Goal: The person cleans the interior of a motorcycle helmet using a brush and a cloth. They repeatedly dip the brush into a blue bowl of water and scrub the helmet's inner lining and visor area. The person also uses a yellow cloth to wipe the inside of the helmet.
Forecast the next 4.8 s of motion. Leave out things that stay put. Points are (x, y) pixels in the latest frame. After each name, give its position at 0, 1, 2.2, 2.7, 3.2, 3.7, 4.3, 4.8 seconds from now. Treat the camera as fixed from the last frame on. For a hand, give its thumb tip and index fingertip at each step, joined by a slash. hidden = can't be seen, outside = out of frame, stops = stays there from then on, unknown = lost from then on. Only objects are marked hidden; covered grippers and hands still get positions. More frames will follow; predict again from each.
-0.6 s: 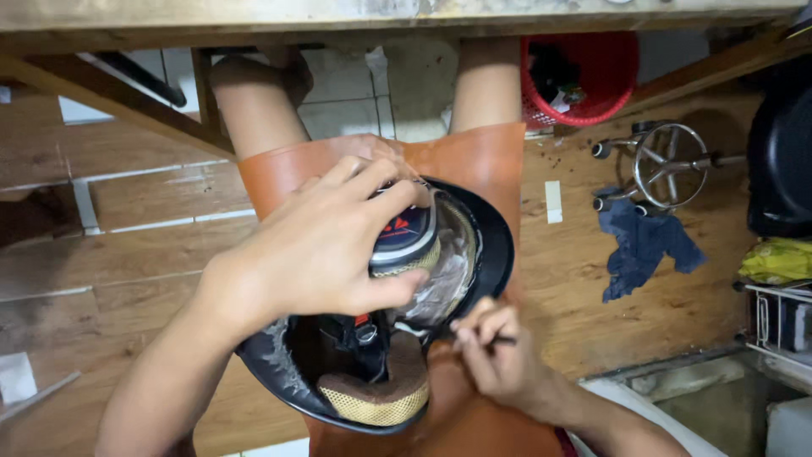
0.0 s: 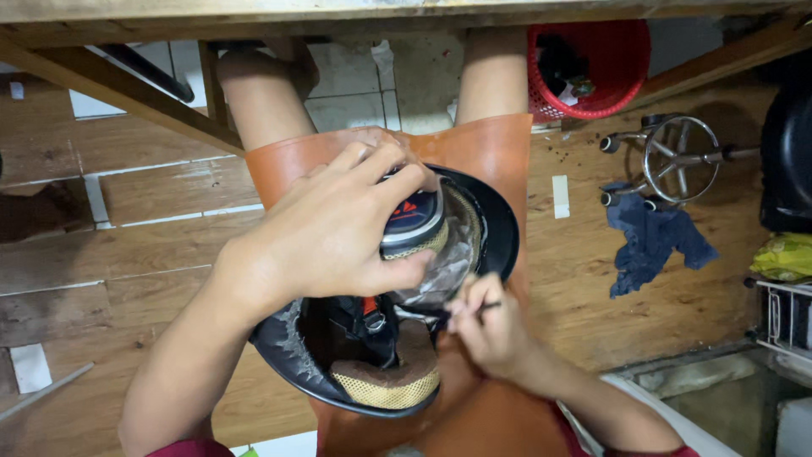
black motorcycle helmet: (381, 294) (379, 273) (386, 278) (394, 282) (394, 284) (394, 289) stops
thin black brush: (447, 312) (460, 206) (467, 276) (498, 201) (474, 274) (543, 232) (528, 245) (533, 198)
left hand: (426, 266)/(429, 199) (431, 219)/(426, 174) (436, 219)/(430, 172) (439, 229)/(436, 175) (436, 234)/(433, 178) (439, 243)/(431, 186) (436, 250)/(430, 190) (439, 246)/(441, 188)
right hand: (468, 308)/(480, 312) (460, 201)/(464, 217) (484, 268)/(497, 275) (499, 207)/(511, 220) (494, 239)/(502, 238) (533, 232)/(543, 233) (519, 246)/(539, 245) (539, 194)/(531, 210)

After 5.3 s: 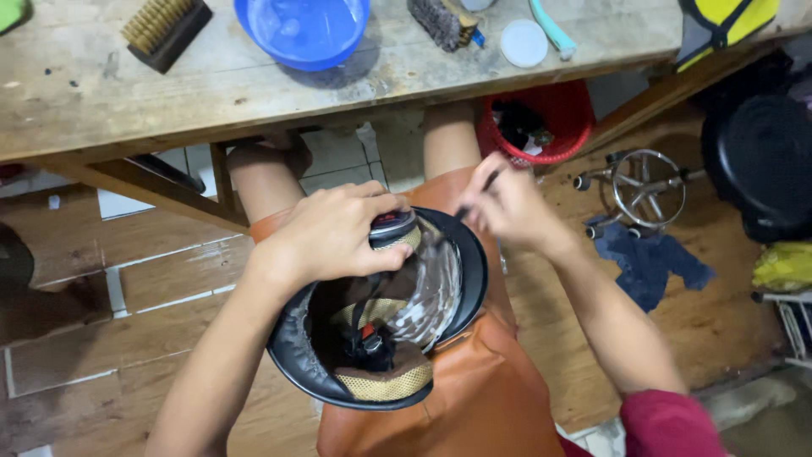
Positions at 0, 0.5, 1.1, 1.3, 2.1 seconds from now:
thin black brush: (467, 207) (443, 192) (465, 222) (449, 231) (427, 207)
left hand: (408, 261)/(404, 222) (402, 250)/(405, 212) (410, 249)/(410, 211) (413, 250)/(411, 213) (409, 244)/(408, 207)
right hand: (458, 213)/(466, 209) (441, 193)/(447, 187) (468, 222)/(466, 228) (450, 234)/(459, 234) (431, 225)/(439, 231)

